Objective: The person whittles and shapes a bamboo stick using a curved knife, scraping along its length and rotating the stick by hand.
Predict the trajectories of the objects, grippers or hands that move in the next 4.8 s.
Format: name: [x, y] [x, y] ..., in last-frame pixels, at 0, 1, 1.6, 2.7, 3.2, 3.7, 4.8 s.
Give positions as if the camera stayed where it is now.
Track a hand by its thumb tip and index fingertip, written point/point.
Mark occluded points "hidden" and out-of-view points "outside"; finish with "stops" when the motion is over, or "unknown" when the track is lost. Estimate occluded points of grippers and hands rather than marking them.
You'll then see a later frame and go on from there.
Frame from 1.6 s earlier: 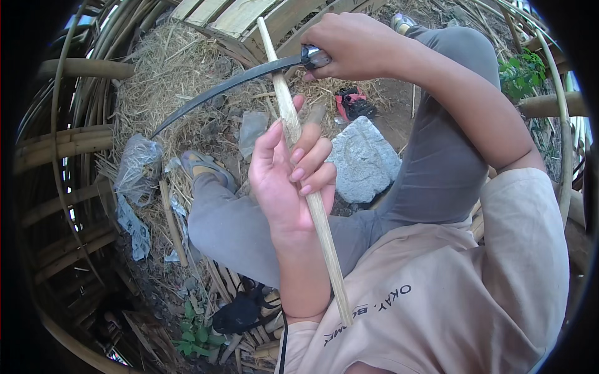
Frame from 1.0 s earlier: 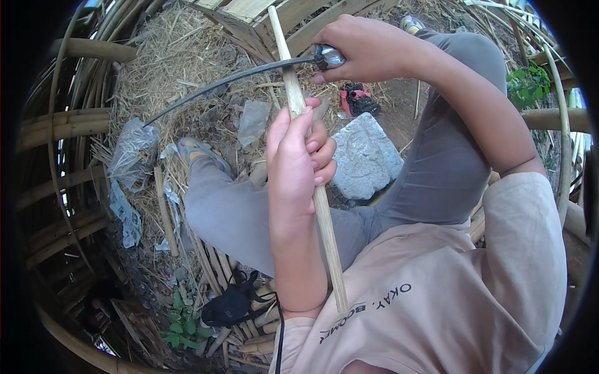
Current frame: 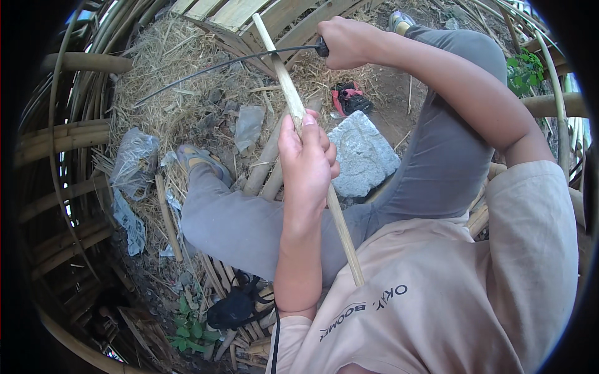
bamboo stick: [299, 120] [291, 122] [288, 121] [283, 123] [282, 127] [286, 122] [285, 122]
curved knife: [243, 58] [242, 98] [240, 113] [237, 115] [234, 43] [230, 88] [239, 88]
left hand: [309, 113]/[318, 115] [303, 123]/[299, 131] [297, 126]/[293, 129] [290, 126]/[287, 131] [291, 127]/[289, 136] [296, 130]/[291, 134] [296, 133]/[289, 136]
right hand: [334, 54]/[334, 45] [328, 86]/[330, 76] [329, 94]/[326, 82] [319, 80]/[311, 71] [318, 48]/[321, 41] [310, 89]/[319, 78] [328, 73]/[327, 66]

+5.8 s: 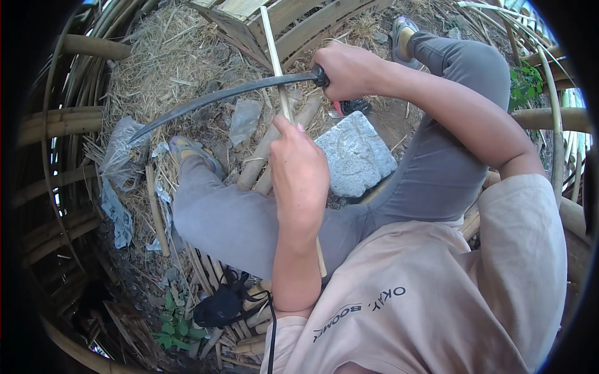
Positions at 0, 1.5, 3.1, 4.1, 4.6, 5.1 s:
bamboo stick: [288, 118] [288, 117] [285, 119] [282, 116] [295, 115] [283, 104]
curved knife: [241, 89] [231, 94] [236, 83] [232, 98] [243, 110] [242, 5]
left hand: [299, 129]/[291, 133] [298, 126]/[290, 129] [306, 126]/[292, 132] [287, 117]/[296, 132] [306, 118]/[305, 126] [286, 105]/[299, 117]
right hand: [332, 82]/[332, 74] [326, 83]/[322, 77] [324, 72]/[323, 61] [329, 82]/[324, 76] [332, 88]/[326, 78] [314, 45]/[326, 38]

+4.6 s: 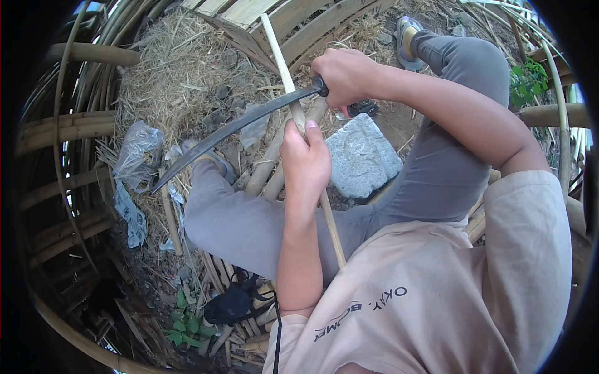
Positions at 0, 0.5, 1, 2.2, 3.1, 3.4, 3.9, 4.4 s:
bamboo stick: [299, 120] [286, 110] [233, 124] [237, 129] [238, 125] [229, 131] [252, 133] [273, 103]
curved knife: [251, 116] [244, 14] [279, 14] [375, 20] [373, 17] [369, 24] [376, 23] [376, 25]
left hand: [310, 123]/[310, 130] [289, 112]/[301, 123] [214, 122]/[226, 105] [246, 114]/[255, 101] [241, 111]/[259, 88] [206, 159]/[256, 77] [213, 149]/[263, 86] [286, 111]/[275, 102]
right hand: [336, 92]/[330, 83] [316, 50]/[328, 42] [289, 54]/[312, 54] outside outside outside outside outside

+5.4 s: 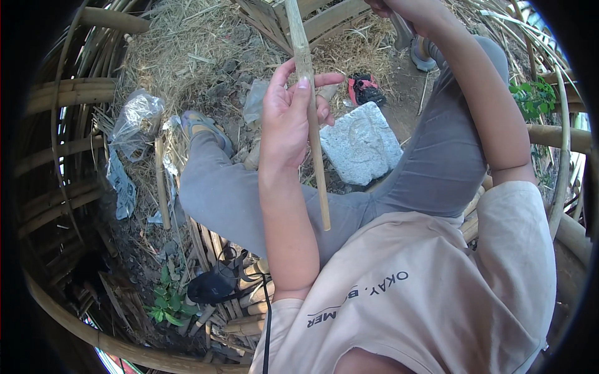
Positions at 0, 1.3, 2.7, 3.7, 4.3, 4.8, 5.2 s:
bamboo stick: [304, 73] [288, 84] [300, 86] [289, 66] stops
curved knife: [401, 26] [274, 16] [259, 51] [261, 40] [251, 54] [260, 22] [249, 39]
left hand: [307, 74]/[309, 60] [295, 84]/[291, 83] [309, 80]/[308, 81] [298, 71]/[293, 80] [296, 71]/[291, 78] [297, 74]/[291, 82] [298, 77]/[291, 85]
right hand: outside [334, 41]/[350, 31] [324, 67]/[338, 53] [326, 58]/[339, 46] [335, 53]/[332, 41] [340, 38]/[339, 29] [330, 47]/[330, 37]

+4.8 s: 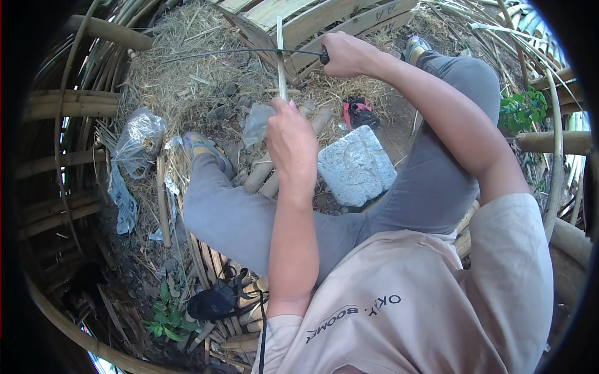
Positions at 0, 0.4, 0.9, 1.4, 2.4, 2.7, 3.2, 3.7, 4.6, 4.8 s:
bamboo stick: [284, 95] [285, 96] [287, 93] [286, 96] [281, 104] [284, 108] stops
curved knife: [257, 50] [247, 66] [251, 65] [263, 38] [242, 103] [245, 69] [253, 49] [238, 98] [251, 61] [238, 99]
right hand: [333, 64]/[333, 55] [324, 74]/[325, 63] [326, 62]/[326, 50] [336, 53]/[338, 45] [321, 90]/[318, 78] [322, 72]/[321, 59] [327, 61]/[327, 52] [314, 87]/[313, 73] [330, 66]/[328, 56] [316, 91]/[314, 77]

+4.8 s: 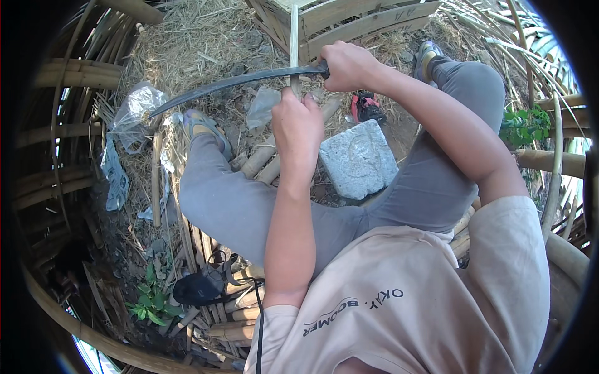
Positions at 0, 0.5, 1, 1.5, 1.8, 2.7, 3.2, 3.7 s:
bamboo stick: [296, 92] [299, 91] [296, 90] [308, 86] [309, 86] [312, 95] stops
curved knife: [251, 77] [281, 22] [260, 56] [264, 58] [261, 70] [264, 57] [272, 38] [254, 85]
left hand: [309, 94]/[297, 97] [307, 92]/[300, 100] [296, 88]/[294, 94] [311, 82]/[313, 95] [317, 78]/[320, 93] [329, 94]/[324, 93] [323, 86]/[324, 100] [314, 83]/[320, 96]
right hand: [332, 78]/[331, 65] [348, 51]/[353, 41] [327, 74]/[337, 61] [324, 77]/[338, 66] [327, 83]/[336, 72] [343, 64]/[342, 53] [344, 59]/[347, 48] [335, 74]/[334, 65]

